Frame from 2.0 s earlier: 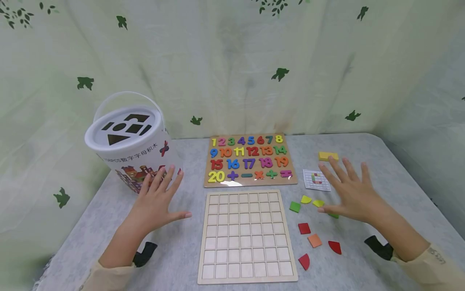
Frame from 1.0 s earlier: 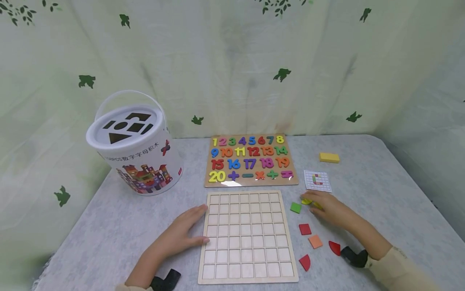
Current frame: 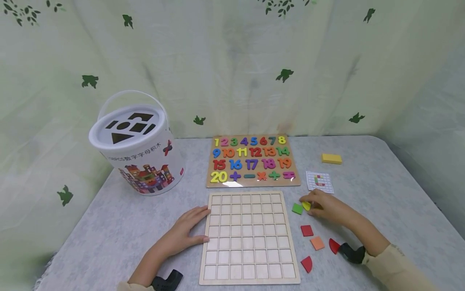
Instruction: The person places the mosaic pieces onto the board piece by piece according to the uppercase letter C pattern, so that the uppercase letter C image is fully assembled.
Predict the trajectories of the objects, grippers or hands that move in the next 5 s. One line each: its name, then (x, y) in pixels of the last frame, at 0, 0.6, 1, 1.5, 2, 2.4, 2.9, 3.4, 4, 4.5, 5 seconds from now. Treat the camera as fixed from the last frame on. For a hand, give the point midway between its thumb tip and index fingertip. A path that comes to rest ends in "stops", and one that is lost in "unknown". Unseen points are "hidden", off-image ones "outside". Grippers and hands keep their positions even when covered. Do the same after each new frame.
yellow quarter-circle tile: (307, 206) (309, 207) (302, 201) (253, 196) (238, 207) stops
right hand: (296, 207) (300, 209) (293, 204) (247, 197) (231, 208) (231, 208) (230, 209) (233, 206) (279, 202) (296, 227) (296, 230)

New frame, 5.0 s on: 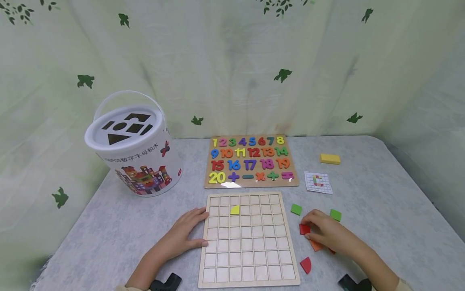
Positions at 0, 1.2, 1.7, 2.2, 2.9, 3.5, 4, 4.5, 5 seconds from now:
red square tile: (304, 229) (247, 210) stops
yellow quarter-circle tile: (320, 215) (320, 215) (320, 215) (320, 215) (320, 215) (318, 215) (298, 200) (263, 193) (256, 209)
right hand: (295, 231) (239, 210) (238, 210) (247, 201) (299, 211) (308, 216) (288, 201) (253, 195) (246, 208)

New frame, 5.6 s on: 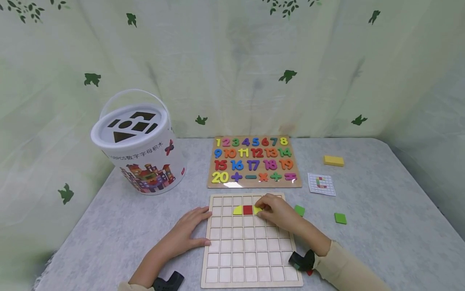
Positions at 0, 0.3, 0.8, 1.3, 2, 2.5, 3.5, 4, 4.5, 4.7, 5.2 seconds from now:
green square tile: (299, 210) (299, 210) (299, 210) (299, 211) (270, 202) (241, 214) (237, 221) stops
right hand: (249, 210) (253, 206) (282, 208) (290, 212) (263, 203) (234, 215) (230, 222) (246, 212) (298, 208) (316, 211) (329, 220)

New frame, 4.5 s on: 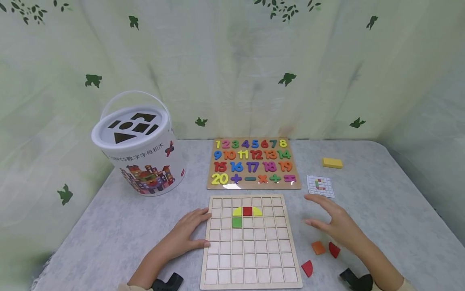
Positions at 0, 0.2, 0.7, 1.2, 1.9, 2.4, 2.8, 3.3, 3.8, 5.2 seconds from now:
green square tile: (339, 220) (339, 220) (339, 220) (329, 216) (259, 221) (242, 236) (239, 234) stops
red quarter-circle tile: (307, 268) (307, 268) (307, 268) (307, 268) (307, 268) (307, 268) (307, 268) (307, 268) (307, 268) (303, 258)
right hand: (298, 209) (315, 212) (328, 221) (319, 217) (252, 224) (233, 237) (231, 235) (230, 235) (263, 231) (293, 260)

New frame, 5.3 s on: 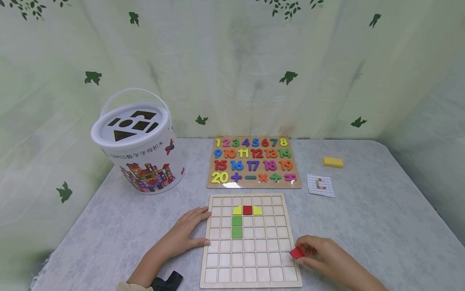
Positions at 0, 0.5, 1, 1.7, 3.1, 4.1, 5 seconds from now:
red quarter-circle tile: (296, 253) (258, 249) (242, 246) (237, 244) stops
orange square tile: (318, 246) (318, 246) (318, 246) (318, 246) (318, 246) (280, 240) (251, 244)
right hand: (288, 254) (251, 251) (235, 250) (230, 246) (304, 245) (271, 240) (243, 245)

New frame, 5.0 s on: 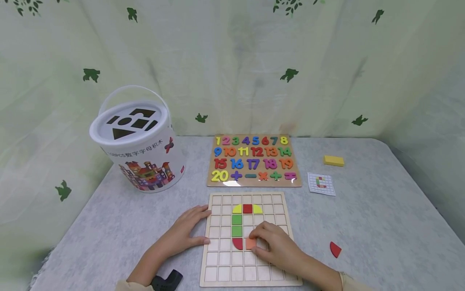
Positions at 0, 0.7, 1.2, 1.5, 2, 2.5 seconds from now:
red quarter-circle tile: (335, 249) (335, 249) (335, 249) (335, 249) (330, 244) (292, 238)
right hand: (243, 244) (260, 232) (309, 238) (323, 247) (320, 247) (288, 239)

